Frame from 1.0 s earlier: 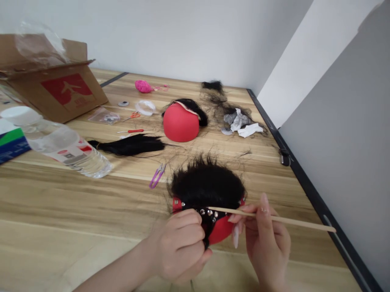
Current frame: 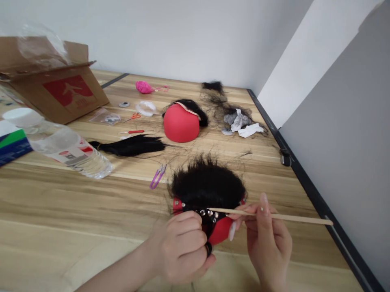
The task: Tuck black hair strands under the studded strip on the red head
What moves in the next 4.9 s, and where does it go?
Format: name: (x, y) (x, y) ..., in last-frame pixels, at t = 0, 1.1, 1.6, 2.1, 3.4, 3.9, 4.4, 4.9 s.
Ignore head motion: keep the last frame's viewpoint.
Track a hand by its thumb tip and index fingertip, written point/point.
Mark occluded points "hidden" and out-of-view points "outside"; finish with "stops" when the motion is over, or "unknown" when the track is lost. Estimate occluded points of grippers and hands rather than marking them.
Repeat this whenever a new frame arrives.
long wooden stick: (271, 216) (270, 215) (270, 218) (278, 221) (278, 218) (290, 223) (299, 237) (289, 234)
left hand: (212, 253)/(198, 263) (213, 253)/(200, 260) (212, 253)/(199, 259) (213, 253)/(201, 260) (208, 241)/(202, 250) (209, 241)/(202, 253) (208, 244)/(201, 254) (213, 252)/(201, 261)
right hand: (259, 205)/(244, 211) (257, 209)/(242, 213) (258, 208)/(242, 222) (267, 211)/(247, 217) (261, 205)/(247, 201) (276, 199)/(269, 185) (301, 211)/(280, 225) (254, 213)/(243, 225)

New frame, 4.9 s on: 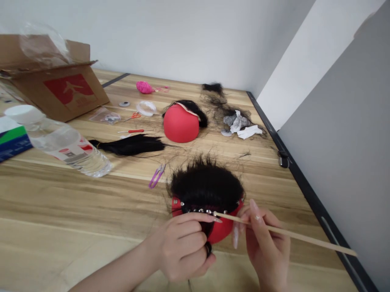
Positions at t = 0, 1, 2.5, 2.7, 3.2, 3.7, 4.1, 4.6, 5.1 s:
long wooden stick: (285, 233) (282, 240) (282, 239) (283, 241) (284, 239) (283, 239) (283, 238) (284, 244) (283, 243)
right hand: (251, 212)/(241, 224) (237, 214)/(232, 228) (235, 215)/(230, 225) (236, 215)/(231, 228) stops

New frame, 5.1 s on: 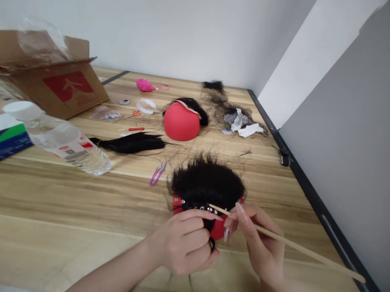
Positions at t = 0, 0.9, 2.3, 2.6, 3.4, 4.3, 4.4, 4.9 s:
right hand: (239, 213)/(233, 229) (238, 216)/(233, 228) (238, 216)/(228, 221) (233, 216)/(225, 215) (244, 214)/(236, 220) (235, 213)/(231, 217) (236, 212)/(231, 216) (236, 217)/(229, 220)

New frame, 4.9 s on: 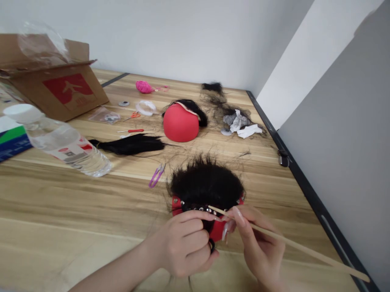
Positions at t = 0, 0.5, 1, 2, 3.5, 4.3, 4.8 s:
long wooden stick: (286, 241) (287, 245) (288, 245) (276, 250) (290, 245) (281, 224) (275, 216)
left hand: (215, 250)/(202, 252) (215, 250)/(202, 253) (216, 249)/(202, 253) (215, 249)/(202, 253) (215, 249)/(203, 253) (215, 250)/(201, 255) (202, 231)/(194, 231)
right hand: (235, 217)/(228, 221) (227, 219)/(225, 218) (228, 219)/(225, 217) (226, 220)/(222, 217) (228, 218)/(223, 215) (242, 210)/(227, 211) (255, 209)/(239, 213)

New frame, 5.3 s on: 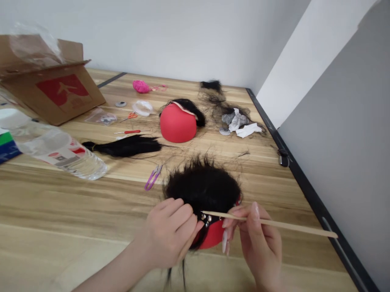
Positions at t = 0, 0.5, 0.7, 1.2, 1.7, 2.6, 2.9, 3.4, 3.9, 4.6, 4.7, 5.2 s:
long wooden stick: (269, 223) (263, 217) (260, 214) (258, 212) (261, 216) (262, 217) (263, 218) (253, 210) (263, 213) (209, 161) (199, 161) (193, 163)
left hand: (197, 221)/(190, 231) (199, 219)/(197, 227) (199, 221)/(196, 229) (198, 227)/(190, 236) (207, 259)/(186, 271) (205, 260)/(193, 267) (202, 257)/(191, 269) (204, 256)/(193, 266) (206, 253)/(194, 265) (208, 254)/(195, 263) (209, 253)/(195, 263) (209, 257)/(193, 265)
right hand: (250, 212)/(234, 218) (248, 206)/(235, 219) (248, 204)/(235, 214) (248, 203)/(234, 212) (247, 207)/(234, 213) (244, 209)/(231, 215) (243, 211)/(230, 212) (241, 207)/(230, 205) (242, 202)/(230, 204) (200, 170)/(194, 178) (192, 167)/(194, 181) (185, 163)/(185, 175)

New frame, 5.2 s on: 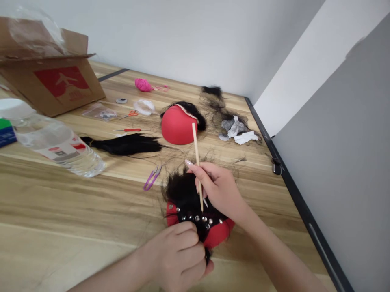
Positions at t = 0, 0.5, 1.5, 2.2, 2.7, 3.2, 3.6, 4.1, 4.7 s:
long wooden stick: (198, 167) (182, 172) (187, 168) (268, 193) (245, 183) (243, 182) stops
left hand: (210, 259)/(193, 267) (210, 259)/(194, 266) (210, 268)/(191, 271) (210, 271)/(193, 271) (211, 271)/(193, 271) (213, 268)/(193, 271) stops
right hand: (192, 167)/(189, 178) (176, 174)/(190, 191) (183, 175)/(188, 189) (251, 195)/(242, 198) (233, 186)/(226, 193) stops

